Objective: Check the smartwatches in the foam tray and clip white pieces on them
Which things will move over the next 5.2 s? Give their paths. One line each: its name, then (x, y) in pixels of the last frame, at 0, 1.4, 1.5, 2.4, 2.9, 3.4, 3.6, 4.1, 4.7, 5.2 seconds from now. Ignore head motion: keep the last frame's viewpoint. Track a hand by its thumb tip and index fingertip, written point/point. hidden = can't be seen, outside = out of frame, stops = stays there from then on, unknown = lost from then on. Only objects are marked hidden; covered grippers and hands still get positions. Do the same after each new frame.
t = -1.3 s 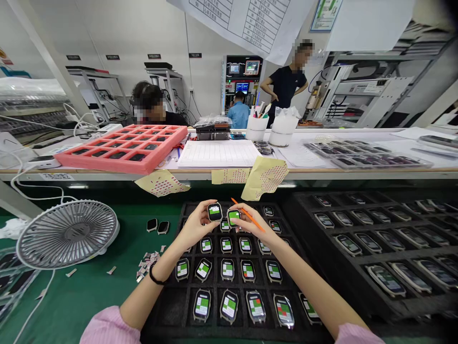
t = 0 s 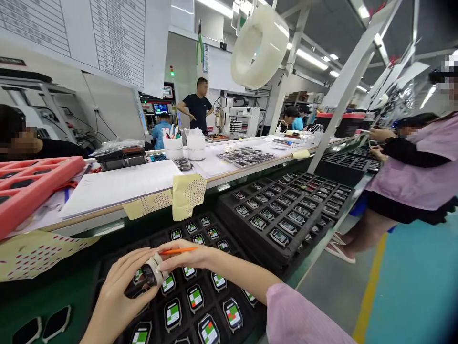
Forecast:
orange stick tool: (177, 251) (195, 261) (197, 263) (191, 263) (193, 230) (193, 223) (194, 225) (197, 228) (201, 233) (194, 232)
silver smartwatch: (149, 274) (109, 301) (111, 300) (111, 298) (99, 275) stops
silver smartwatch: (157, 266) (141, 279) (142, 279) (141, 277) (111, 268) (126, 262) (131, 260) stops
silver smartwatch: hidden (168, 245) (168, 245) (168, 245) (168, 245) (168, 245) (168, 245) (169, 243) (170, 241) (136, 279)
silver smartwatch: hidden (181, 238) (181, 238) (181, 238) (181, 238) (181, 238) (181, 238) (184, 235) (183, 241) (153, 262)
left hand: (153, 275)/(156, 256) (148, 289)/(151, 255) (147, 289)/(151, 256) (147, 286)/(151, 256) (117, 274)/(121, 255) (153, 250)/(155, 240) (173, 238)/(171, 231) unknown
right hand: (158, 274)/(150, 264) (183, 248)/(168, 275) (182, 249)/(167, 276) (177, 249)/(163, 277) (178, 225)/(178, 237) (188, 223)/(191, 225) (188, 227)/(189, 221) (182, 227)/(182, 223) (192, 226)/(189, 226) (177, 241)/(174, 235)

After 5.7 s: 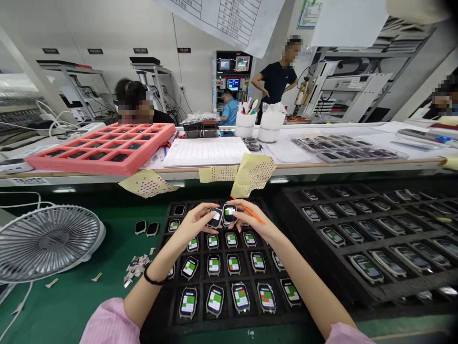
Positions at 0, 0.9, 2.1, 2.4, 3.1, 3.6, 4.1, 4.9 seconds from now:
left hand: (217, 211)/(219, 208) (217, 212)/(221, 208) (218, 213)/(218, 206) (216, 209)/(218, 210) (220, 214)/(219, 211) (223, 218)/(220, 216) stops

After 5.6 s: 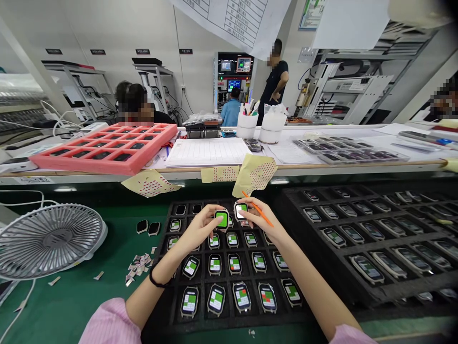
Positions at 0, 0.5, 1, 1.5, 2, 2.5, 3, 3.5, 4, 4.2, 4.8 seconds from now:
orange stick tool: (258, 208) (260, 209) (257, 209) (256, 209) (258, 210) (244, 224) (253, 224) (256, 231) (283, 232) (280, 233) (283, 237)
silver smartwatch: (221, 220) (221, 219) (220, 219) (220, 217) (221, 215) (224, 227) (228, 232) (229, 237) (224, 228) stops
silver smartwatch: (241, 211) (246, 214) (241, 210) (238, 210) (240, 212) (233, 222) (236, 228) (236, 234) (232, 226) stops
left hand: (223, 216)/(224, 210) (220, 211)/(224, 210) (220, 211)/(224, 210) (217, 208)/(222, 209) (226, 223)/(225, 208) (224, 233)/(231, 217) (227, 238)/(238, 219) (230, 240)/(240, 223) (227, 234)/(231, 214) (227, 235)/(232, 215) (224, 237)/(233, 215)
right hand: (239, 212)/(238, 204) (240, 208)/(242, 207) (238, 213)/(237, 204) (239, 214)/(236, 202) (243, 205)/(236, 205) (228, 227)/(223, 209) (236, 233)/(225, 222) (232, 243)/(223, 223) (279, 215)/(258, 234) (272, 215)/(252, 234) (270, 221)/(250, 238)

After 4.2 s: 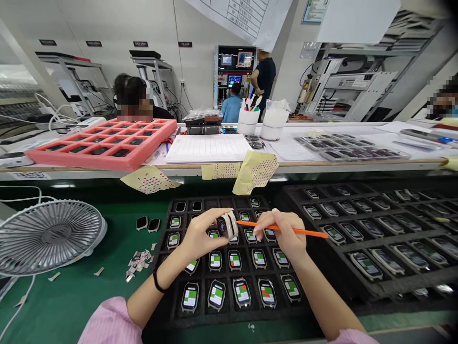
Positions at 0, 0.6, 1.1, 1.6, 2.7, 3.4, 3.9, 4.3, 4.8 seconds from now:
orange stick tool: (282, 229) (285, 234) (277, 235) (250, 223) (259, 216) (238, 198) hidden hidden hidden
silver smartwatch: (225, 226) (227, 227) (226, 225) (225, 224) (218, 211) (213, 202) (210, 206) stops
silver smartwatch: (233, 225) (233, 225) (232, 224) (232, 220) (235, 211) (231, 200) (223, 206) stops
left hand: (228, 232)/(233, 211) (225, 234)/(234, 212) (225, 232)/(233, 211) (224, 226)/(231, 208) (224, 219)/(215, 191) (215, 206)/(218, 197) (182, 215)/(180, 214) (182, 211)/(177, 213) (181, 227)/(180, 214)
right hand: (274, 212)/(254, 231) (272, 218)/(251, 235) (266, 220)/(246, 236) (226, 230)/(246, 226) (240, 210)/(255, 220) (230, 195)/(236, 200) (245, 194)/(245, 194) (250, 195)/(252, 192) (249, 194)/(248, 194)

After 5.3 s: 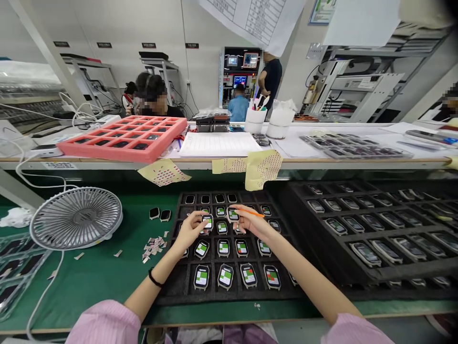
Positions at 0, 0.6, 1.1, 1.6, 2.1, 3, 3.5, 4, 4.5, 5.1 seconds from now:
orange stick tool: (249, 213) (244, 219) (242, 220) (239, 218) (239, 218) (238, 220) (238, 219) (237, 222) (236, 217) (236, 223)
silver smartwatch: (233, 214) (227, 222) (223, 222) (224, 223) stops
right hand: (235, 211)/(230, 207) (230, 217)/(226, 216) (228, 222)/(224, 216) (227, 223)/(224, 218) (229, 222)/(224, 218) (227, 226)/(224, 219) (228, 220)/(225, 220) (226, 227)/(223, 218) (227, 221)/(225, 219) (224, 230)/(223, 219)

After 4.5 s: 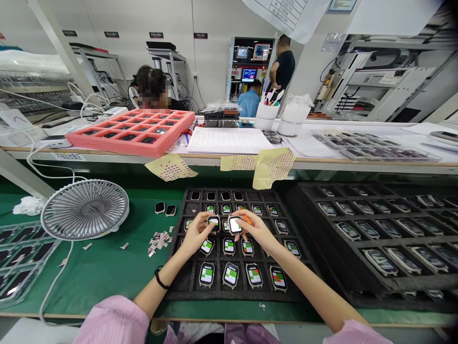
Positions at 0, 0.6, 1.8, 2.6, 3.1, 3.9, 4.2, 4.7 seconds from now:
orange stick tool: (244, 216) (243, 221) (246, 219) (245, 217) (243, 216) (246, 217) (245, 217) (249, 203)
silver smartwatch: (213, 224) (214, 220) (210, 227) (214, 221) (214, 221) (214, 222) (213, 222) (228, 211)
silver smartwatch: (235, 225) (232, 225) (238, 228) (236, 224) (233, 222) (238, 222) (236, 222) (240, 212)
left hand: (215, 222)/(214, 216) (216, 223)/(213, 213) (214, 220)/(210, 220) (212, 220)/(214, 212) (214, 221)/(215, 213) (214, 221)/(215, 213) (214, 221)/(214, 213) (232, 219)/(233, 200)
right hand: (235, 220)/(232, 217) (232, 229)/(230, 217) (235, 217)/(233, 221) (235, 218)/(232, 217) (231, 228)/(230, 215) (232, 227)/(233, 217) (234, 224)/(233, 214) (243, 202)/(237, 204)

